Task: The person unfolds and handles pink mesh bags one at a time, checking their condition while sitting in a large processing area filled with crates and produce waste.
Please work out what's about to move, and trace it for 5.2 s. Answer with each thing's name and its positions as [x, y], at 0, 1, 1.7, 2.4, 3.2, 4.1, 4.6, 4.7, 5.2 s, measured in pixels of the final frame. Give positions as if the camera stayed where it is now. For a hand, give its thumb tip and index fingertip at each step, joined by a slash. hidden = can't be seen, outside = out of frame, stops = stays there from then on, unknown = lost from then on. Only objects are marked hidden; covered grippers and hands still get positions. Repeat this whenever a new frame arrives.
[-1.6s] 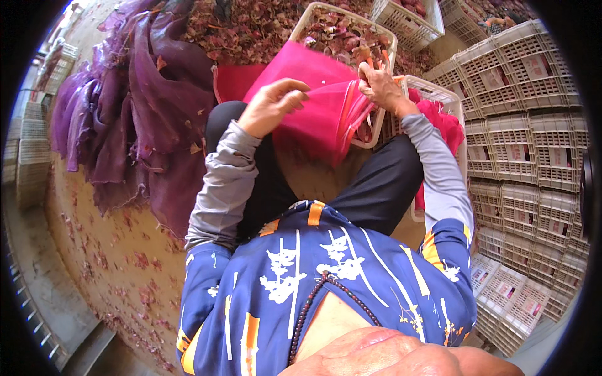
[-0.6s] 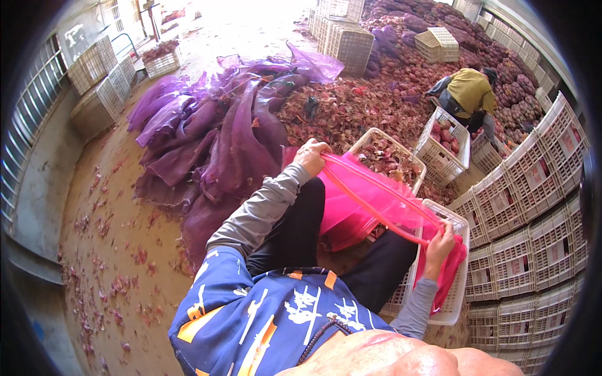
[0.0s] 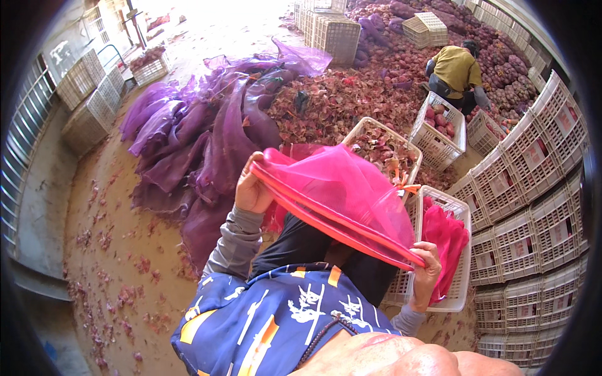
pink mesh bag: [343, 199] [363, 211] [340, 197] [329, 194] [333, 194] [338, 196] [346, 201] [337, 197] [344, 198]
left hand: [256, 169]/[262, 155] [310, 221]/[320, 217] [282, 180]/[284, 177] [253, 166]/[263, 163] [265, 163]/[272, 162] [273, 168]/[272, 164] [280, 192]/[291, 203] [247, 167]/[261, 175] [277, 172]/[285, 174]
right hand: [411, 257]/[413, 251] [450, 258]/[454, 248] [416, 249]/[417, 235] [379, 266]/[383, 243] [395, 242]/[396, 241] [406, 240]/[405, 240] [435, 239]/[429, 230] [413, 247]/[405, 236] [420, 251]/[412, 248]

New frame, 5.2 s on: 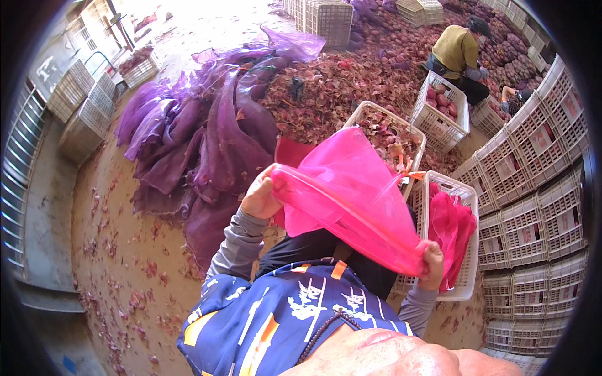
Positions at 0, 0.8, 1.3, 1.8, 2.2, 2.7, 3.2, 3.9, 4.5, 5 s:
left hand: [272, 174]/[282, 175] [314, 230]/[305, 236] [275, 178]/[275, 175] [309, 239]/[300, 237] [276, 181]/[276, 177] [280, 185]/[283, 183] [275, 175]/[279, 170] [267, 174]/[274, 168] [267, 192]/[280, 197] [289, 202]/[292, 201]
right hand: [428, 247]/[419, 243] [453, 228]/[451, 221] [401, 247]/[410, 235] [447, 224]/[446, 217] [409, 250]/[413, 231] [420, 228]/[418, 222] [412, 243]/[413, 232] [421, 244]/[410, 235] [428, 223]/[424, 215] [433, 221]/[432, 216]

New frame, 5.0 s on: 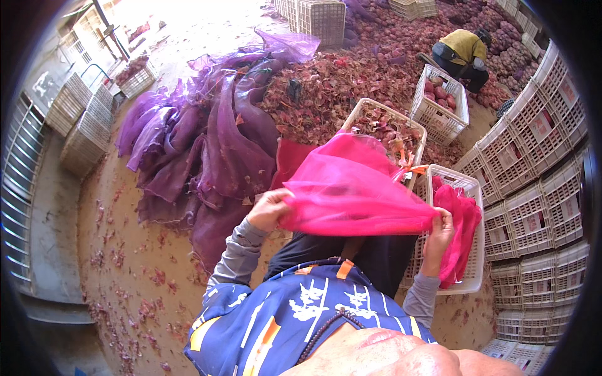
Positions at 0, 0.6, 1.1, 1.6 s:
left hand: [292, 205]/[294, 203] [272, 183]/[270, 176] [245, 183]/[272, 183] [291, 198]/[295, 206]
right hand: [436, 213]/[435, 209] [408, 224]/[411, 216] [420, 235]/[411, 222] [427, 218]/[424, 213]

